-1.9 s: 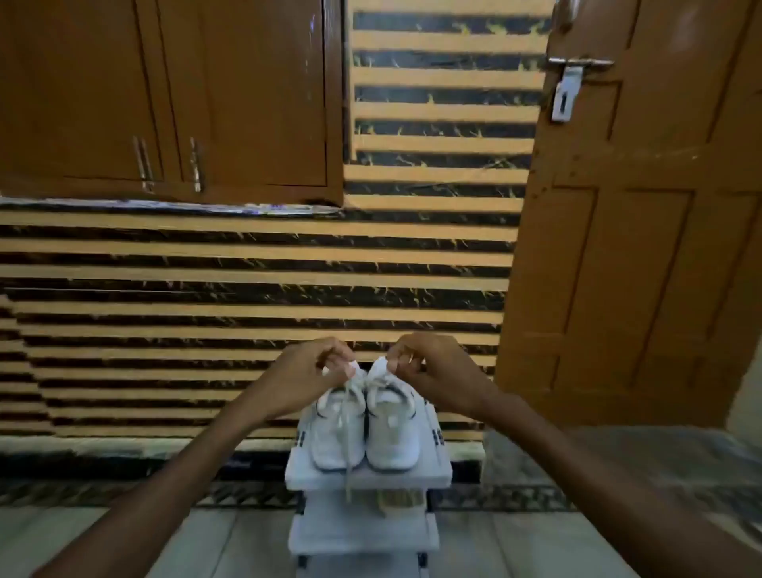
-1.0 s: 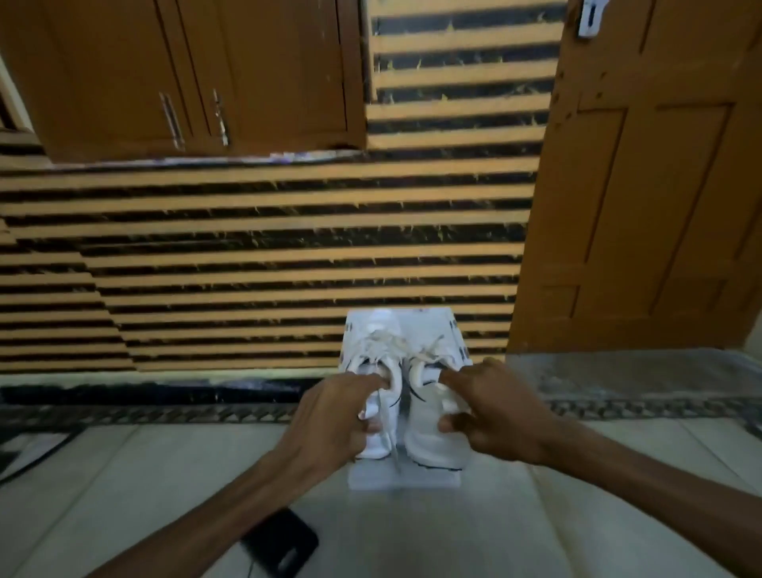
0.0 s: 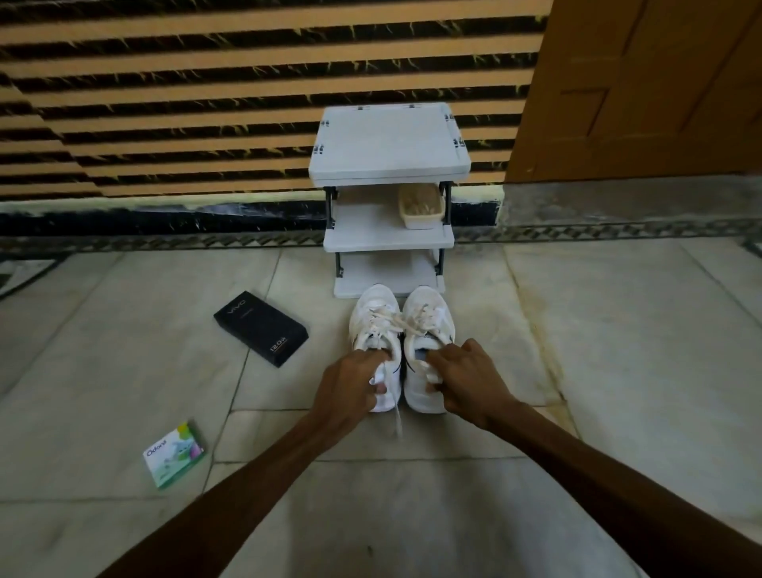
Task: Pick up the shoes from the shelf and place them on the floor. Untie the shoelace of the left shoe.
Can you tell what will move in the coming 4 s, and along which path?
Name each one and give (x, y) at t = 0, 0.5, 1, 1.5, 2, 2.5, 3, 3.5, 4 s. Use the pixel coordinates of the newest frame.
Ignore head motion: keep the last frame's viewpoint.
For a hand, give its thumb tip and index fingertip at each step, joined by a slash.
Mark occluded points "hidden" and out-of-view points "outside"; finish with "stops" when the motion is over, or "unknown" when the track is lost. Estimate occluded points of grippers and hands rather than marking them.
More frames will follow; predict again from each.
white shoelace of the left-foot sneaker: (379, 322) (372, 327) (370, 333) (368, 329) (352, 314) (368, 318) (366, 324) (361, 326) (359, 326)
left hand: (374, 389)/(384, 371) (370, 385)/(377, 361) (353, 340)/(363, 332) (364, 350)/(361, 345) (330, 273)/(341, 304) (353, 333)/(343, 323) (358, 343)/(347, 320) (358, 341)/(342, 320) (355, 340)/(337, 325)
right hand: (450, 405)/(434, 372) (442, 390)/(424, 362) (417, 352)/(414, 352) (405, 371)/(421, 331) (373, 345)/(372, 333) (409, 287)/(412, 279) (405, 350)/(419, 329) (360, 353)/(380, 326) (356, 366)/(358, 342)

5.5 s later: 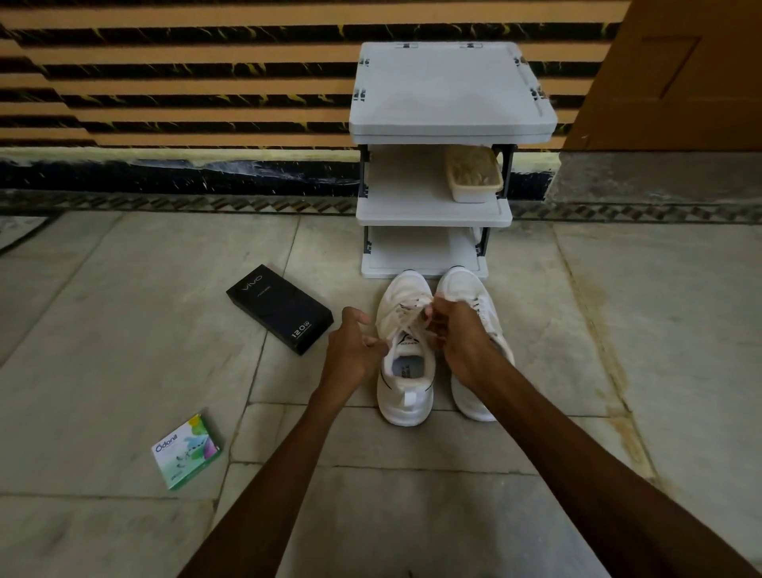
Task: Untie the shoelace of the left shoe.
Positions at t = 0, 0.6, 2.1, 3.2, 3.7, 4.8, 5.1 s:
left hand: (386, 341)/(368, 321) (388, 340)/(367, 317) (389, 341)/(383, 339) (394, 351)/(404, 338) (401, 301)/(413, 310) (408, 344)/(410, 330) (399, 336)/(401, 333)
right hand: (429, 301)/(420, 313) (421, 284)/(415, 283) (394, 356)/(409, 343) (430, 343)/(434, 351) (432, 345)/(428, 358) (433, 346)/(433, 349) (432, 345)/(433, 344)

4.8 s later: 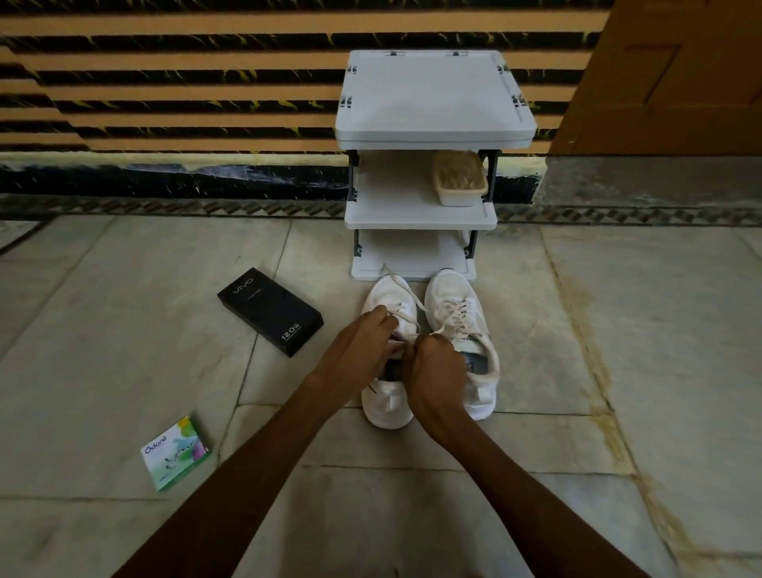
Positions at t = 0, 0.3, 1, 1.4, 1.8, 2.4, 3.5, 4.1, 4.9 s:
white shoelace of the left-foot sneaker: (401, 324) (400, 324) (389, 326) (392, 323) (383, 320) (381, 323) (393, 317) (394, 320) (402, 319)
left hand: (394, 345)/(397, 331) (386, 337)/(388, 334) (379, 347)/(350, 315) (364, 335)/(339, 319) (380, 330)/(357, 314) (373, 333)/(353, 316) (376, 337)/(356, 317) (380, 332)/(383, 320) (390, 311)/(398, 324)
right hand: (419, 347)/(420, 350) (418, 345)/(420, 345) (406, 338)/(411, 342) (412, 341)/(414, 354) (386, 367)/(394, 331) (386, 357)/(391, 325) (418, 281)/(408, 286) (403, 291)/(403, 305) (424, 336)/(427, 346)

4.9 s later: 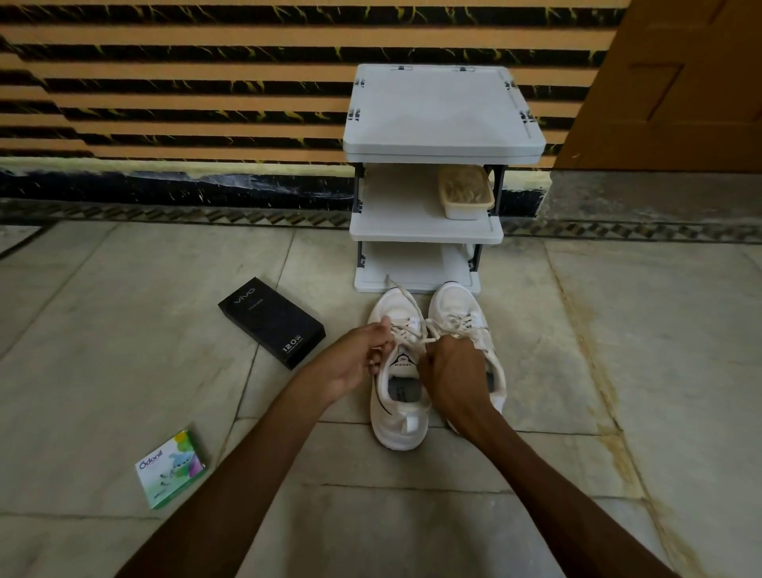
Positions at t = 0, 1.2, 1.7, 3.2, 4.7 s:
left hand: (395, 325)/(403, 338) (408, 340)/(404, 337) (408, 344)/(397, 343) (391, 343)/(357, 302) (376, 347)/(359, 323)
right hand: (430, 351)/(431, 361) (423, 353)/(427, 369) (418, 354)/(426, 369) (411, 347)/(419, 358) (405, 362)/(412, 339)

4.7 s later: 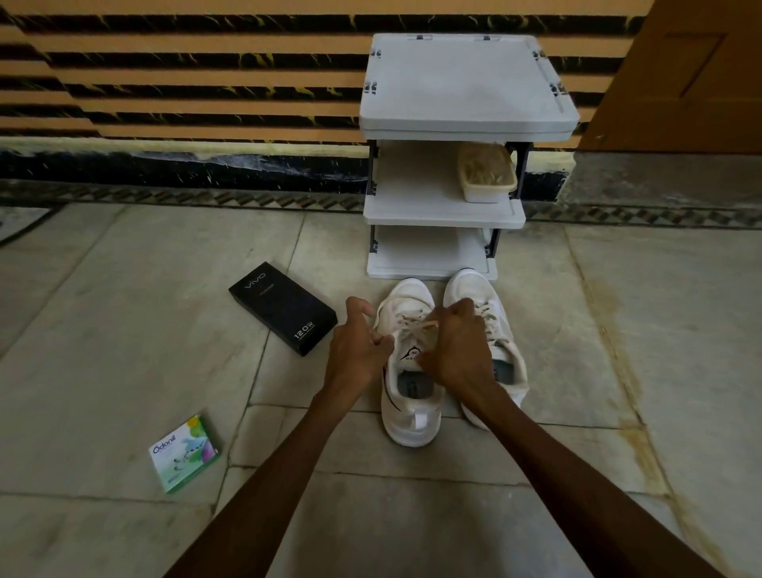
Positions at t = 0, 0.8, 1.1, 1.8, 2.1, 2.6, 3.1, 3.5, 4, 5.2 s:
white sneaker (left foot): (410, 361) (410, 361) (410, 361) (410, 361) (410, 361) (412, 363) (406, 366) (405, 366) (395, 373) (393, 373)
white shoelace of the left-foot sneaker: (410, 327) (405, 327) (400, 326) (397, 326) (415, 323) (420, 320) (415, 329) (403, 322) (414, 340) (396, 334)
left hand: (390, 336)/(373, 311) (394, 335)/(379, 312) (395, 334)/(378, 312) (396, 337)/(381, 313) (395, 336)/(385, 316) (412, 345)/(410, 322) (404, 336)/(405, 331) (376, 289)/(385, 286) (400, 338)/(403, 345) (370, 297)/(378, 309)
right hand: (420, 351)/(428, 328) (422, 314)/(411, 322) (406, 328)/(415, 329) (407, 333)/(407, 316) (423, 259)/(418, 267) (422, 338)/(433, 347) (433, 344)/(440, 366) (433, 343)/(441, 368) (419, 346)/(435, 371) (424, 350)/(430, 375)

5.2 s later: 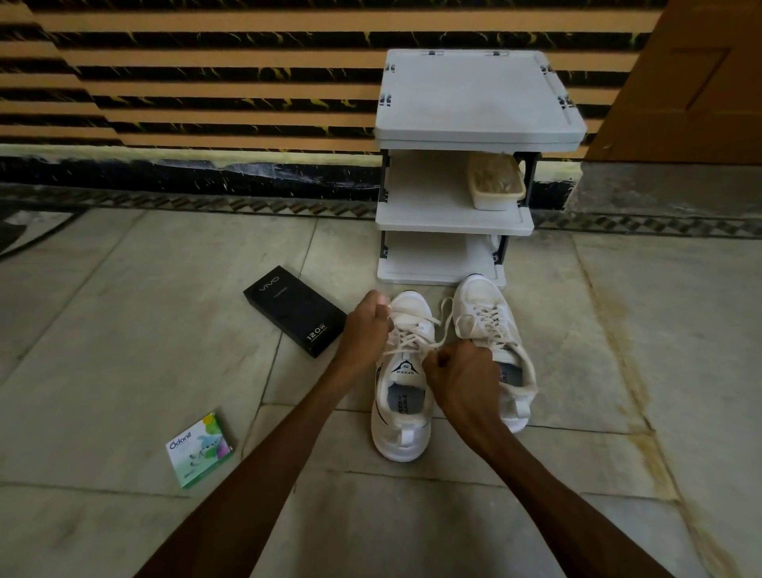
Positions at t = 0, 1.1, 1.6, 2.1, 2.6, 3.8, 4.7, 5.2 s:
white shoelace of the left-foot sneaker: (407, 336) (410, 338) (401, 339) (410, 338) (402, 340) (407, 335) (426, 333) (429, 339)
left hand: (382, 300)/(391, 311) (392, 347)/(391, 363) (397, 353)/(394, 366) (393, 355)/(393, 365) (398, 352)/(393, 370) (401, 352)/(394, 361) (406, 350)/(412, 333) (418, 353)/(423, 345)
right hand: (434, 352)/(440, 377) (433, 358)/(433, 362) (413, 383)/(406, 339) (431, 351)/(431, 350) (418, 335)/(420, 327) (415, 322)/(422, 334) (416, 302)/(417, 312) (448, 364)/(451, 332)

